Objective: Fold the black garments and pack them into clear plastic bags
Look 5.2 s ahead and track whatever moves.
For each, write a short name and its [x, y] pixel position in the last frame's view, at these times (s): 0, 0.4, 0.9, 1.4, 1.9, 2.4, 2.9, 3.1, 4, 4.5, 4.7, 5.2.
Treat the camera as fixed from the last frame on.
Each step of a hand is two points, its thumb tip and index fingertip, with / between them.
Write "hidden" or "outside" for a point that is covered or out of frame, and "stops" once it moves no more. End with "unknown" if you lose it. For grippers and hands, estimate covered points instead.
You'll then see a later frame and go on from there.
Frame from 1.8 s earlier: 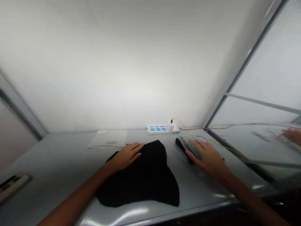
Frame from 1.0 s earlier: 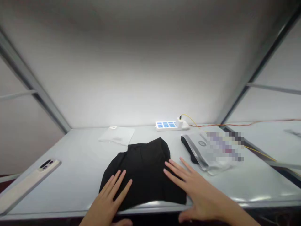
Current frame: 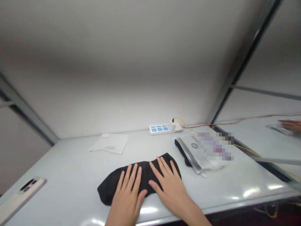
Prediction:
black garment with small white logo: [140, 178] [144, 188] [145, 195] [149, 183] [146, 171] [148, 180] [141, 211] [124, 192] [136, 168] [134, 162] [130, 158] [130, 153]
clear plastic bag with white label: [111, 144] [111, 144] [111, 144] [111, 144] [111, 144] [111, 144] [111, 144] [111, 144] [111, 144] [133, 137] stops
left hand: [142, 192]/[142, 172] [136, 213]/[150, 194] [134, 217]/[141, 207] [139, 179]/[140, 178] [137, 165]/[136, 163] [155, 224]/[148, 184] [124, 225]/[119, 195] [119, 187]/[119, 178] [126, 164]/[129, 155] [124, 161]/[137, 155] [119, 156]/[129, 148] [128, 158]/[133, 145]
right hand: [150, 184]/[149, 165] outside/[157, 191] outside/[154, 201] [155, 173]/[159, 159] [145, 200]/[141, 175] outside/[148, 185] [146, 200]/[145, 189] [124, 161]/[124, 161] [138, 154]/[135, 153] [142, 148]/[138, 147] [142, 149]/[136, 148] [142, 150]/[135, 145]

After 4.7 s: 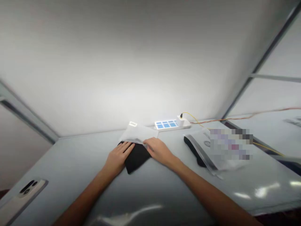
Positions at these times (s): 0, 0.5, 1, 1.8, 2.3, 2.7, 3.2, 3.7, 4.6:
black garment with small white logo: [136, 156] [137, 151] [132, 147] [132, 148] [126, 146] [135, 141] [138, 144] [155, 155] [152, 143]
clear plastic bag with white label: [139, 134] [138, 136] [136, 138] [136, 138] [134, 135] [146, 134] [158, 146] [155, 144] [149, 139]
left hand: [125, 155]/[135, 145] [134, 156]/[140, 143] [127, 149]/[128, 145] [130, 152]/[137, 143] [147, 144]/[145, 138] [147, 150]/[153, 147] [156, 149]/[156, 143] [147, 162]/[152, 156] [138, 148]/[133, 157]
right hand: [149, 147]/[143, 145] [149, 148]/[141, 143] [143, 150]/[141, 143] [147, 149]/[141, 143] [145, 148]/[138, 144] [145, 149]/[139, 140] [130, 135]/[131, 128] unknown

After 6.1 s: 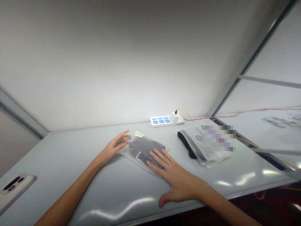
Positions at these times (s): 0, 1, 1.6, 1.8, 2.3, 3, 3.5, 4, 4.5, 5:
black garment with small white logo: [145, 151] [194, 143] [194, 139] [194, 139] [194, 139] [194, 139] [194, 139] [175, 132] [139, 146] [142, 147]
clear plastic bag with white label: [144, 153] [195, 139] [197, 136] [197, 136] [197, 136] [197, 136] [197, 136] [178, 137] [137, 143] [141, 142]
left hand: [127, 145]/[129, 133] [130, 145]/[132, 146] [134, 152]/[136, 141] [133, 152]/[136, 141] [133, 151]/[136, 141] [133, 152]/[136, 141] [133, 151]/[135, 141] [131, 147]/[132, 134] [136, 155]/[137, 152] [135, 153]/[139, 145]
right hand: [164, 217]/[149, 165] [212, 150]/[201, 134] [143, 154]/[139, 142] stops

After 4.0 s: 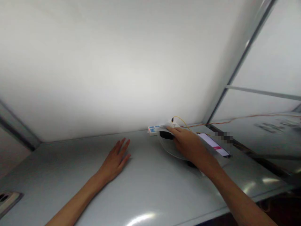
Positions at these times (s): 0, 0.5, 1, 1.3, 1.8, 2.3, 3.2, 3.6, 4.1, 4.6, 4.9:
black garment with small white logo: [172, 139] [136, 154] [139, 155] [139, 157] [140, 167] [166, 198] [145, 167] [139, 172] [150, 162] [143, 176] [137, 186]
clear plastic bag with white label: [175, 143] [134, 151] [138, 150] [138, 152] [143, 159] [128, 159] [110, 146] stops
left hand: [128, 155]/[129, 142] [133, 164]/[134, 161] [133, 161]/[136, 152] [133, 163]/[137, 160] [135, 164]/[135, 160] [160, 220]/[161, 215] [147, 190]/[147, 161] [120, 153]/[131, 153] [135, 166]/[133, 146] [114, 173]/[112, 161] [117, 190]/[118, 174]
right hand: [177, 136]/[166, 128] [142, 151]/[135, 142] [144, 145]/[140, 141] [143, 146]/[137, 144] [142, 148]/[136, 145] [135, 156]/[131, 147] [139, 154]/[134, 146] [139, 184]/[135, 171] [150, 169]/[152, 163] [180, 171]/[185, 161] [157, 173]/[154, 156]

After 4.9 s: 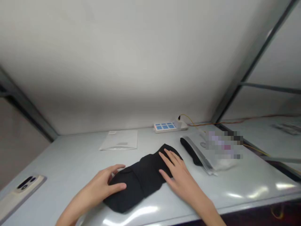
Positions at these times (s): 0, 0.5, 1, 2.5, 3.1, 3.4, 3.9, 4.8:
black garment with small white logo: [143, 178] [149, 160] [148, 178] [147, 183] stops
black garment with ROCKBROS lettering: [191, 151] [191, 151] [191, 151] [195, 147] [147, 128] [139, 141] [135, 145] [120, 183]
frosted plastic bag with round logo: [205, 150] [205, 150] [205, 150] [208, 143] [148, 124] [144, 135] [148, 131] [120, 136]
left hand: [125, 179]/[127, 165] [116, 155]/[119, 153] [130, 184]/[133, 167] [146, 179]/[149, 162] [151, 138]/[148, 134] [141, 135]/[142, 135] [128, 142]/[130, 141] [106, 179]/[113, 172]
right hand: [163, 168]/[160, 152] [164, 152]/[165, 150] [157, 176]/[153, 163] [200, 150]/[199, 141] [154, 131]/[150, 122] [150, 139]/[145, 129] [158, 126]/[155, 129] [114, 147]/[112, 139]

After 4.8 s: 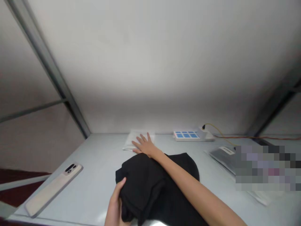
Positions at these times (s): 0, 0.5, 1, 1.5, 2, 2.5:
black garment with ROCKBROS lettering: [140, 185] [157, 177] [175, 179] [164, 180] [170, 179] [175, 178]
frosted plastic bag with round logo: [140, 139] [147, 138] stops
left hand: [129, 178]/[134, 173] [148, 161]/[149, 164] [153, 171]/[145, 153] [113, 173]/[107, 160] [132, 165]/[138, 162] [141, 148]/[141, 143]
right hand: [134, 150]/[132, 141] [147, 196]/[157, 157] [203, 170]/[207, 159] [209, 177]/[213, 160] [213, 186]/[205, 181] [190, 138]/[188, 135]

